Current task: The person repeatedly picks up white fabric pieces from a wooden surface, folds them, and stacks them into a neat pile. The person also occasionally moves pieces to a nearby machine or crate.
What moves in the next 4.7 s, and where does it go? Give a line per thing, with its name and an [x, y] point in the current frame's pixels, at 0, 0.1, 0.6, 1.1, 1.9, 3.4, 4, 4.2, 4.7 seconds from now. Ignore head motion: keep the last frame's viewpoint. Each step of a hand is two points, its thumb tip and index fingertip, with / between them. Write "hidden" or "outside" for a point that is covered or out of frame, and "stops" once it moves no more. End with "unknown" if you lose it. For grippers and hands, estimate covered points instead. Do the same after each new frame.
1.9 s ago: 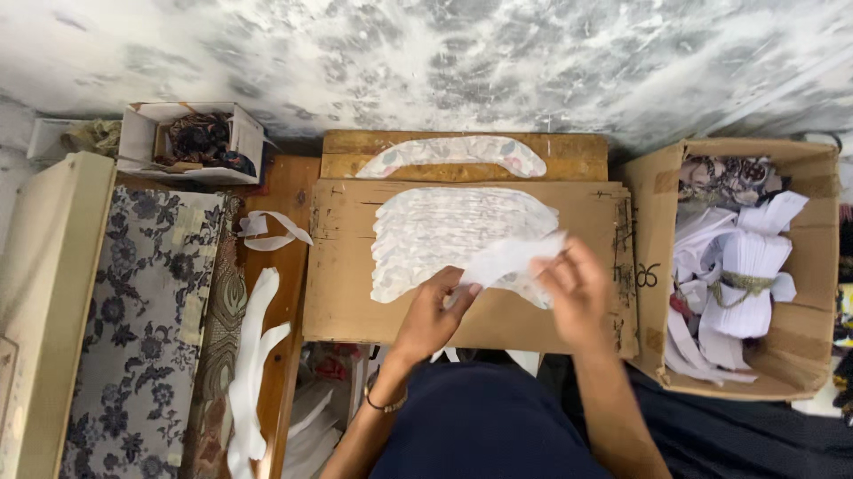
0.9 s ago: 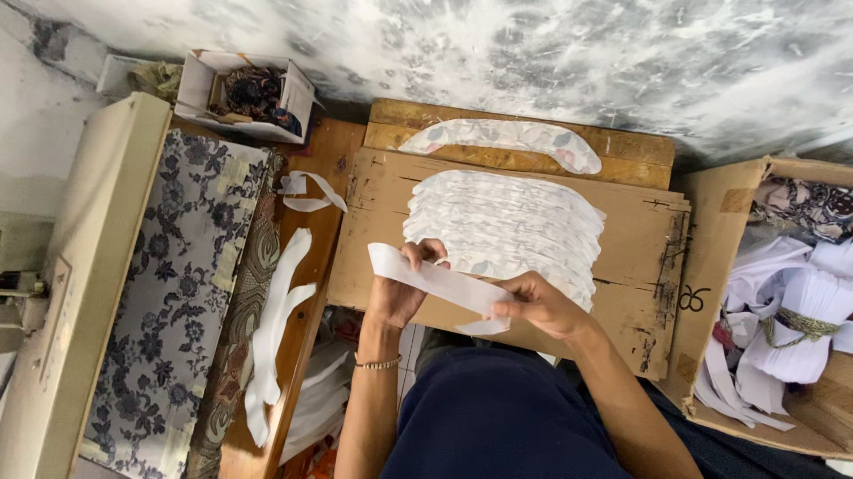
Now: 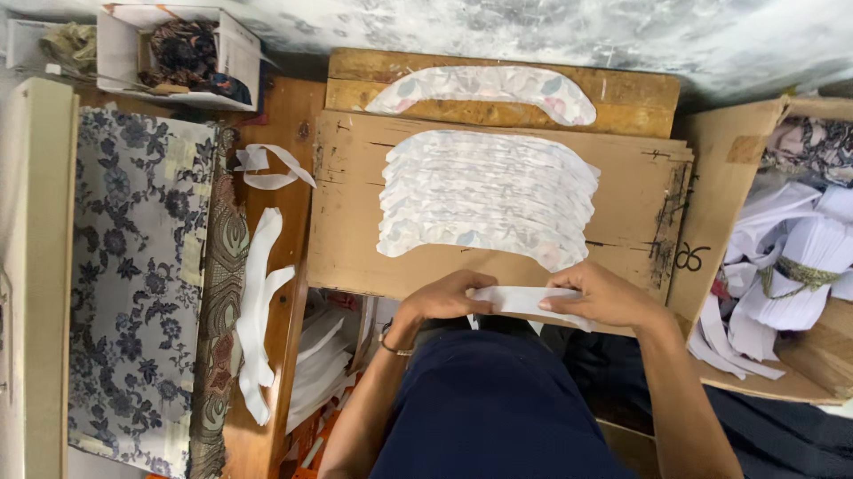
white curved fabric strip: [522, 299] [528, 299] [486, 242] [492, 225] [489, 220] [454, 189] stops
pale floral curved fabric piece: [485, 82] [485, 82] [485, 82] [485, 82] [485, 82] [485, 82] [485, 82] [485, 82] [493, 50]
left hand: [496, 310]/[498, 301] [486, 310]/[482, 304] [425, 236]/[419, 239] [429, 219]/[425, 218] [418, 218]/[414, 222] [376, 236]/[366, 243] [372, 217]/[365, 224] [373, 205]/[368, 211] [390, 119]/[379, 115]
right hand: [541, 305]/[551, 309] [553, 303]/[561, 306] [551, 256]/[553, 254] [557, 241]/[558, 237] [564, 244]/[568, 236] [516, 130]/[525, 127] [417, 79]/[420, 63] [421, 76]/[423, 69] [442, 54]/[442, 50]

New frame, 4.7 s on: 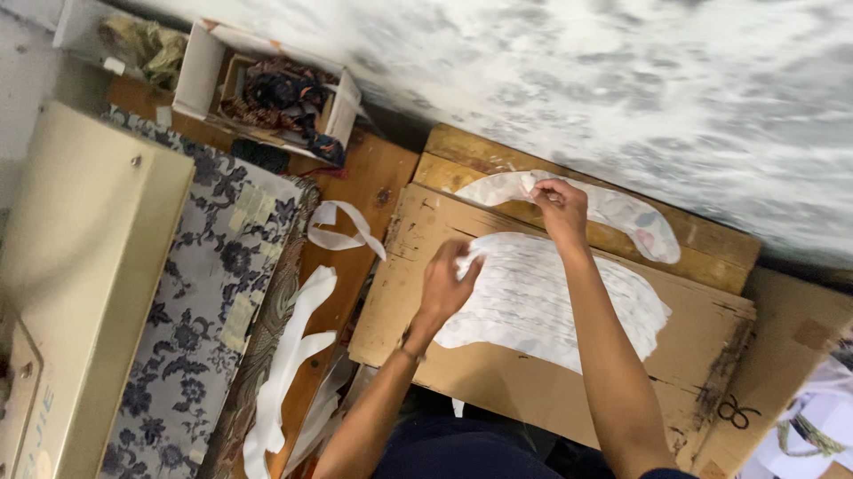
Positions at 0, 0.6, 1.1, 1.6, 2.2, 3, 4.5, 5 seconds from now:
pale floral curved fabric piece: [584, 198] [559, 230] [752, 362] [594, 352] [522, 345] [523, 333] [519, 323] [519, 323]
left hand: [481, 258]/[467, 248] [533, 231]/[539, 229] [802, 386]/[761, 384] [531, 304]/[509, 289] [443, 330]/[439, 337] [452, 310]/[446, 311] [285, 400]/[283, 410] [270, 415]/[272, 418]
right hand: [534, 192]/[534, 188] [537, 261]/[544, 250] [797, 380]/[705, 299] [663, 417]/[632, 403] [588, 384]/[583, 384] [583, 362]/[575, 358] [342, 361]/[339, 351] [374, 368]/[377, 358]

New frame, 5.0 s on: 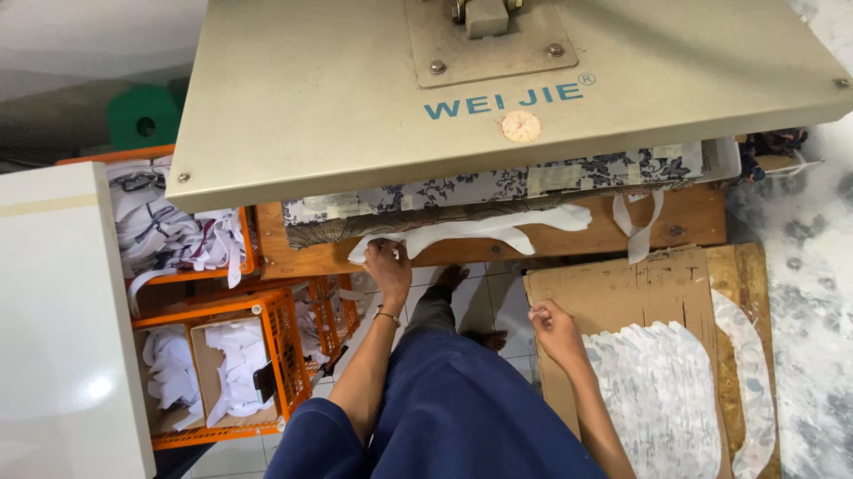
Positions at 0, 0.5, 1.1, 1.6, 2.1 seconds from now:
white curved fabric strip: [467, 226] [469, 222] [493, 228] [569, 221] [626, 322]
left hand: [401, 243]/[395, 246] [414, 235]/[413, 246] [455, 253]/[449, 269] [463, 241]/[460, 254] [539, 255]/[526, 261]
right hand: [530, 316]/[534, 311] [475, 273]/[474, 273] [508, 220]/[499, 213] [655, 220]/[648, 209] [693, 380]/[693, 373]

